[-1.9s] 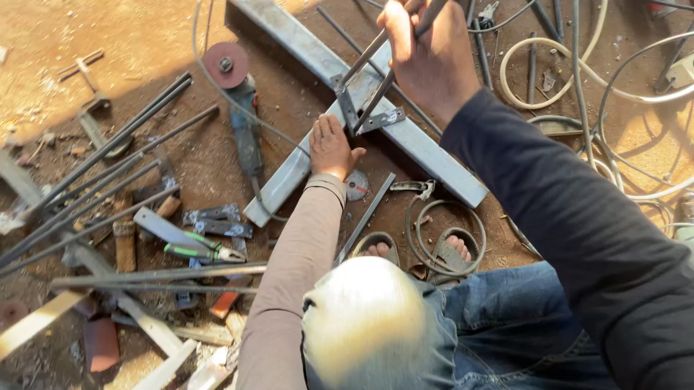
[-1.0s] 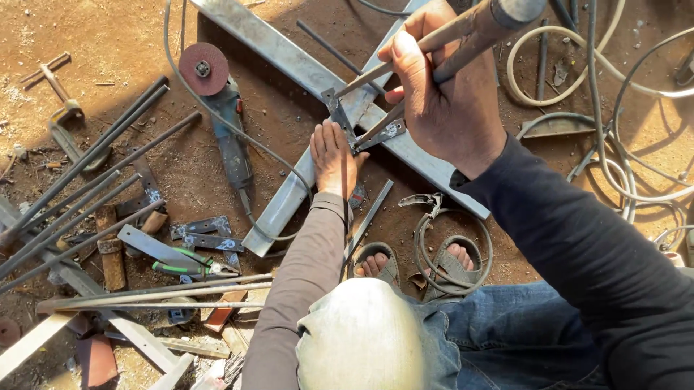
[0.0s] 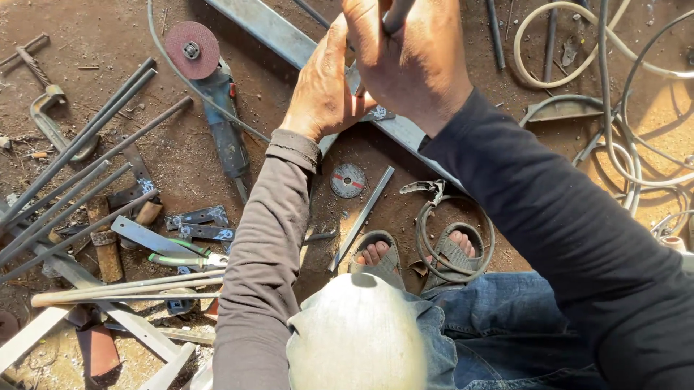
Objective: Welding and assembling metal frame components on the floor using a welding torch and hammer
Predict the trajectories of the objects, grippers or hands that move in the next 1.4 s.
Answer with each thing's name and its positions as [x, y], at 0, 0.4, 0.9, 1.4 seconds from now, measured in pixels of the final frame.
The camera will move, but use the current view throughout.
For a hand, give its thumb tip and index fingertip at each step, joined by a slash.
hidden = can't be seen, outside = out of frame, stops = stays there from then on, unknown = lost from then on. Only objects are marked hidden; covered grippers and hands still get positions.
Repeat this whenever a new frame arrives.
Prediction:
forked steel rod assembly with V bracket: [385, 27] [378, 36] stops
left hand: [385, 90]/[358, 13] [365, 80]/[356, 35] [375, 78]/[357, 44] [375, 79]/[348, 23]
right hand: outside/[370, 12] [344, 1]/[364, 31] [346, 10]/[357, 39] [340, 29]/[342, 29]

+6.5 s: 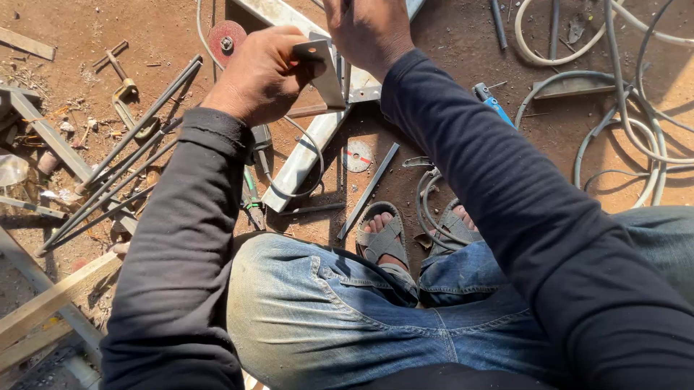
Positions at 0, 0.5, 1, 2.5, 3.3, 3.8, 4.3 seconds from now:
forked steel rod assembly with V bracket: hidden hidden [330, 61] hidden hidden [329, 26] [338, 11]
steel try square with brown handle: [329, 81] [330, 72] [347, 70] [383, 58] [376, 44] [364, 74] [353, 68]
left hand: [311, 66]/[320, 68] [320, 12]/[320, 22] [328, 2]/[335, 18] unknown

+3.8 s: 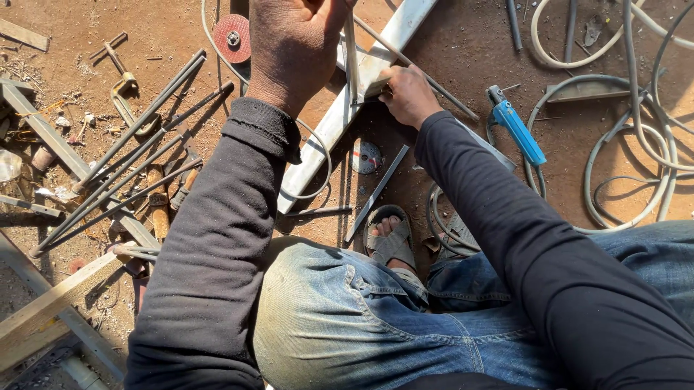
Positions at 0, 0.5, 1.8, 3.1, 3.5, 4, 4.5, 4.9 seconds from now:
forked steel rod assembly with V bracket: [349, 32] [360, 18] [352, 6] [355, 15] [355, 1] outside outside [352, 7]
steel try square with brown handle: [377, 76] [366, 69] [363, 75] [366, 79] [376, 49] [348, 74] [339, 90] [346, 107]
left hand: outside/[338, 17] outside [366, 1]/outside outside [367, 13]/outside [384, 20]/outside [372, 10]/outside [369, 56]/outside
right hand: [384, 96]/[379, 88] [382, 94]/[378, 92] [379, 94]/[376, 90] [379, 92]/[372, 91] [376, 72]/[375, 74] [367, 87]/[359, 86] [361, 96]/[360, 97] [359, 100]/[359, 96]

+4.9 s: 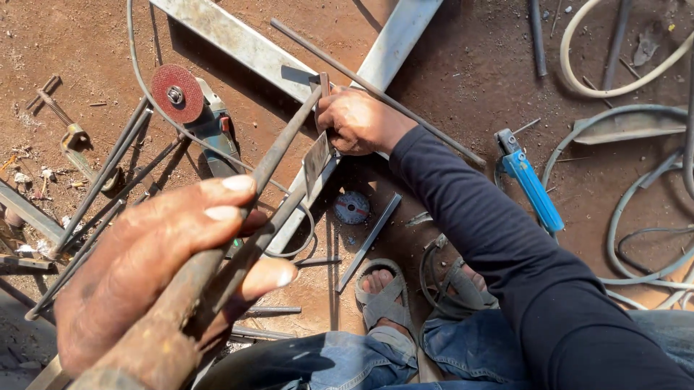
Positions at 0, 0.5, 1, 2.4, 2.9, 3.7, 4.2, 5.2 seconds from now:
forked steel rod assembly with V bracket: [244, 222] [259, 191] [255, 197] [219, 235] [227, 248] [220, 255] [224, 254] [224, 235]
steel try square with brown handle: [319, 152] [316, 167] [335, 160] [345, 47] [251, 78] [258, 149] [245, 159] [285, 173]
left hand: [282, 293]/[227, 221] [268, 291]/[219, 226] [268, 304]/[219, 234] [274, 289]/[220, 240] [273, 289]/[223, 240] [252, 321]/[213, 271] [264, 332]/[206, 276] [254, 332]/[214, 270]
right hand: [335, 138]/[335, 134] [334, 142]/[332, 139] [337, 135]/[329, 138] [318, 92]/[298, 83] [297, 110]/[300, 104] [283, 141]/[281, 143] [276, 161]/[263, 158] [277, 148]/[288, 154]

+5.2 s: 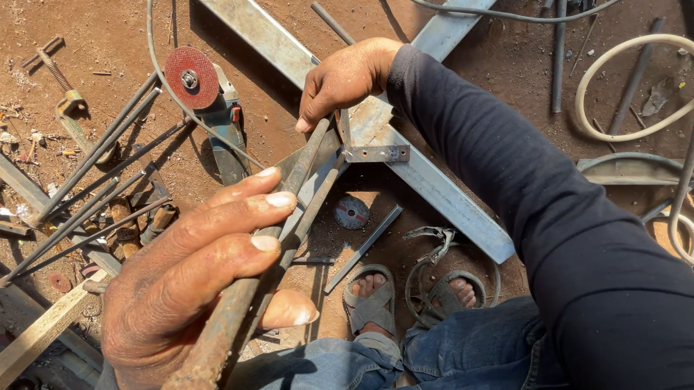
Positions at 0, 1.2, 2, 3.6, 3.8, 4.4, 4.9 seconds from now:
forked steel rod assembly with V bracket: [282, 222] [312, 195] [314, 195] [253, 252] [217, 299] [247, 331] [233, 370]
steel try square with brown handle: [307, 157] [314, 177] [316, 180] hidden hidden [423, 126] [400, 137]
left hand: [303, 332]/[271, 260] [305, 310]/[270, 244] [308, 304]/[276, 242] [317, 296]/[282, 222] [288, 324]/[243, 276] [272, 359]/[291, 327] outside/[276, 342]
right hand: [305, 130]/[313, 138] [328, 103]/[326, 97] [326, 97]/[326, 89] unknown

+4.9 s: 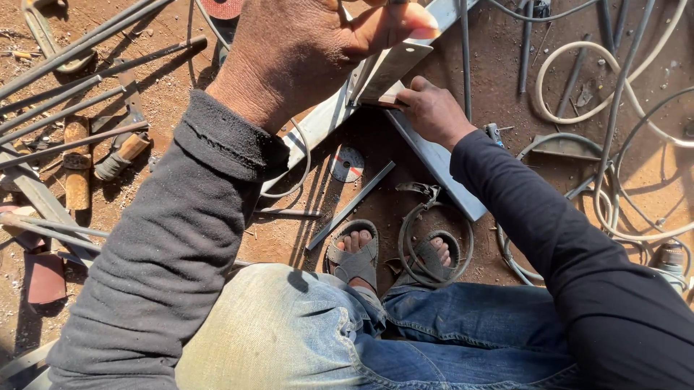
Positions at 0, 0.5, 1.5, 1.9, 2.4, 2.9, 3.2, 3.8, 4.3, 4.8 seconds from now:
forked steel rod assembly with V bracket: [380, 27] [388, 31] [390, 21] [380, 20] [386, 24] [382, 29] [376, 29] outside outside outside
steel try square with brown handle: [388, 74] [385, 81] [387, 76] [384, 76] [379, 73] [378, 72] [379, 77] [422, 81] [398, 82] [404, 72]
blue welding electrode holder: [494, 135] [494, 135] [494, 135] [494, 135] [494, 135] [494, 135] [494, 135] [494, 135] [494, 135] [515, 155]
left hand: [411, 11]/[405, 21] [421, 16]/[405, 23] [415, 31]/[413, 4] [402, 32]/outside [414, 35]/[380, 49] [397, 56]/[389, 48] [396, 53]/[384, 57] [394, 58]/[397, 55] [365, 53]/[368, 44] [395, 47]/[400, 43]
right hand: [402, 107]/[402, 103] [397, 108]/[400, 105] [398, 101]/[399, 100] [402, 100]/[402, 98] [403, 99]/[402, 97] [403, 96]/[402, 94] [399, 97]/[401, 96] [534, 78]/[537, 46] [667, 210]/[666, 202] [507, 174]/[515, 170]

